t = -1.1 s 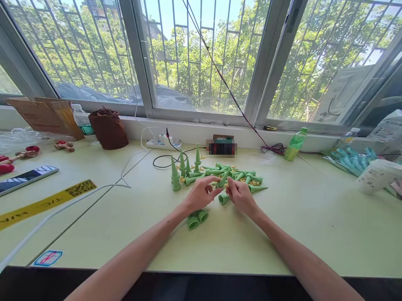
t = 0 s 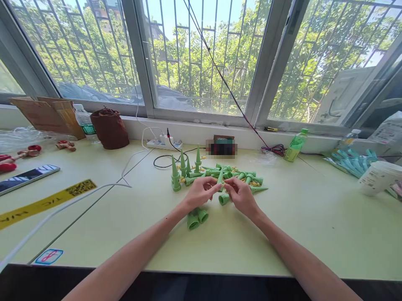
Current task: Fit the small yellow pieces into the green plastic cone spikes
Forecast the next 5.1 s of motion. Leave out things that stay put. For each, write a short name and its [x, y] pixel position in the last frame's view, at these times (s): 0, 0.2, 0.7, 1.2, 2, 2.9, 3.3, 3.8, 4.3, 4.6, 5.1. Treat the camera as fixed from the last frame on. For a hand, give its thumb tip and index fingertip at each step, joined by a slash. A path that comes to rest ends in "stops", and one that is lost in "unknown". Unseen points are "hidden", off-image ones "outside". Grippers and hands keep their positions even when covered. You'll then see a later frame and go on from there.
left hand: [223, 185]/[219, 190] [223, 186]/[220, 188] [224, 187]/[222, 184] [222, 186]/[223, 181] [223, 182]/[220, 185] [225, 188]/[223, 185] [223, 183]/[220, 187] [224, 187]/[222, 183] [223, 184]/[222, 186] [223, 182]/[221, 187] [225, 188]/[224, 185]
right hand: [225, 184]/[224, 186] [225, 184]/[225, 189] [226, 183]/[229, 193] [227, 181]/[228, 194] [224, 184]/[224, 186] [226, 180]/[227, 187] [223, 185]/[223, 189] [226, 180]/[229, 193] [227, 179]/[229, 190] [225, 183]/[226, 189] [227, 181]/[232, 196]

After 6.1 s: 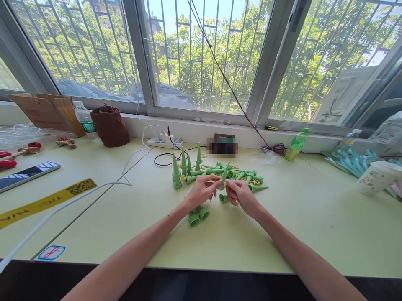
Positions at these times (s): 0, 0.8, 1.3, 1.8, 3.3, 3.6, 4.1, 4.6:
left hand: [224, 182]/[224, 184] [223, 182]/[221, 189] [226, 182]/[223, 191] [229, 190]/[227, 190] [229, 191]/[225, 195] [228, 192]/[226, 194] [229, 191]/[220, 198] [228, 188]/[224, 195]

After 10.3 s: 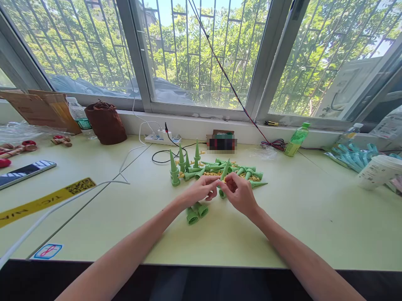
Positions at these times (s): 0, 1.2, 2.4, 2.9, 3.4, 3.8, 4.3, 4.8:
green plastic cone spike: [224, 172] [223, 171] [213, 179] stops
left hand: [223, 182]/[223, 189] [222, 179]/[223, 185] [215, 188]/[212, 187] [204, 178]/[210, 172] [206, 176]/[212, 171] [208, 175]/[211, 175] [208, 177]/[209, 178] [208, 177]/[207, 181]
right hand: [221, 183]/[226, 187] [220, 182]/[224, 184] [230, 180]/[224, 180] stops

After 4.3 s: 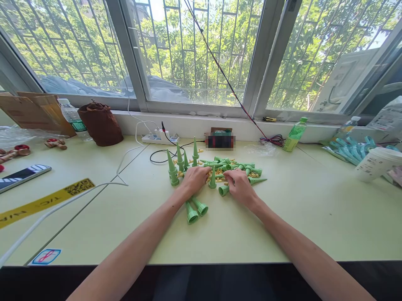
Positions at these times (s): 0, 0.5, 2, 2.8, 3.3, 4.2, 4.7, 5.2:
green plastic cone spike: [213, 180] [213, 180] hidden [212, 178] [212, 177] [214, 171] stops
small yellow piece: hidden hidden [223, 172] [230, 167] [228, 170] [223, 174] stops
left hand: [207, 175]/[208, 177] [207, 175]/[206, 180] [216, 178]/[226, 174] [216, 189]/[213, 177] [215, 184]/[211, 181] [219, 180]/[219, 178] stops
right hand: [228, 176]/[222, 178] [228, 177]/[222, 178] [225, 174]/[222, 173] [232, 169]/[229, 168] [229, 172]/[227, 172] [225, 175]/[223, 175] stops

